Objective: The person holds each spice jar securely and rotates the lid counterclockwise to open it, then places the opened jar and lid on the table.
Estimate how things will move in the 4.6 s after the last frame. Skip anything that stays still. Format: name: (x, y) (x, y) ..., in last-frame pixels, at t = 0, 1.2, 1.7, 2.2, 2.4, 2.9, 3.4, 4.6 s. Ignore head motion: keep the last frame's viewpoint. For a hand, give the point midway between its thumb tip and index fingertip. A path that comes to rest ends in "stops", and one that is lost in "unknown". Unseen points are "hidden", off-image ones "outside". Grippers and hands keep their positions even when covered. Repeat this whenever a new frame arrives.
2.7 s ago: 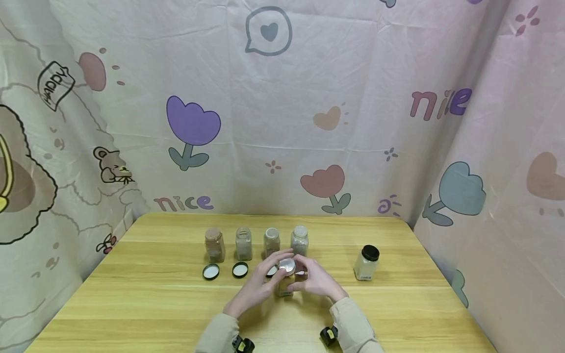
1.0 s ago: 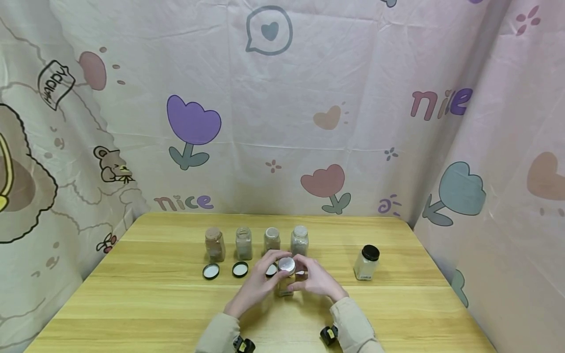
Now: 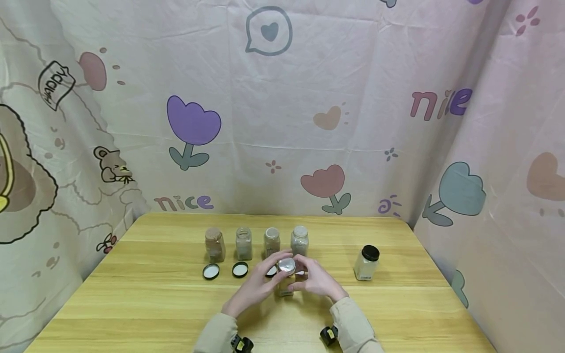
glass jar of yellow spice: (285, 282) (285, 282) (286, 283) (285, 283) (285, 283) (286, 283) (286, 282) (299, 280)
left hand: (285, 266) (284, 266) (285, 267) (284, 267) (284, 268) (286, 268) (287, 269) (278, 257)
right hand: (280, 282) (280, 283) (280, 282) (280, 282) (280, 282) (280, 282) (280, 282) (294, 285)

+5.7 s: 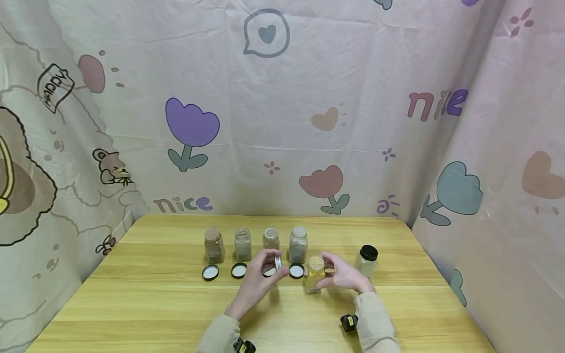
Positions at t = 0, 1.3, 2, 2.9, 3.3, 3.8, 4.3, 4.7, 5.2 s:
glass jar of yellow spice: (314, 276) (324, 258) (323, 249) stops
silver jar lid: (278, 264) (283, 272) (295, 273) (318, 273) (322, 274) stops
glass jar of white spice: (365, 265) (365, 265) (365, 265) (365, 265) (365, 265) (365, 265) (362, 268) (361, 272) (350, 280)
black jar lid: (369, 253) (369, 253) (369, 253) (369, 253) (369, 253) (369, 253) (369, 253) (368, 258) (357, 265)
left hand: (280, 266) (284, 276) (294, 275) (316, 272) (321, 274) (320, 274) (309, 268) (302, 266) (295, 265)
right hand: (310, 280) (321, 258) (322, 247) (349, 229) (363, 232) (357, 248) (359, 262) (360, 269) (350, 277)

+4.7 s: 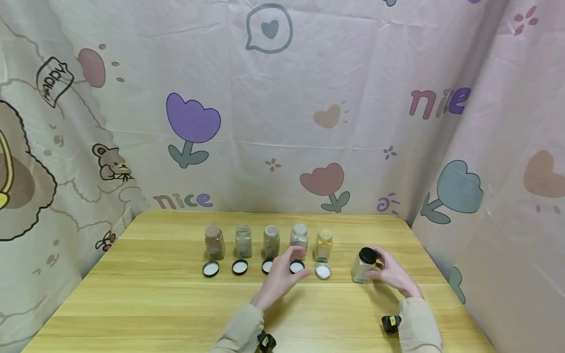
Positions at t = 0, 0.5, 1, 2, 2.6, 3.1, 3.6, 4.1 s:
glass jar of white spice: (363, 269) (353, 277) (338, 282) (303, 283) (294, 280) stops
black jar lid: (368, 255) (358, 262) (343, 267) (306, 266) (295, 263) (294, 263) stops
right hand: (360, 266) (350, 274) (335, 279) (299, 280) (288, 277) stops

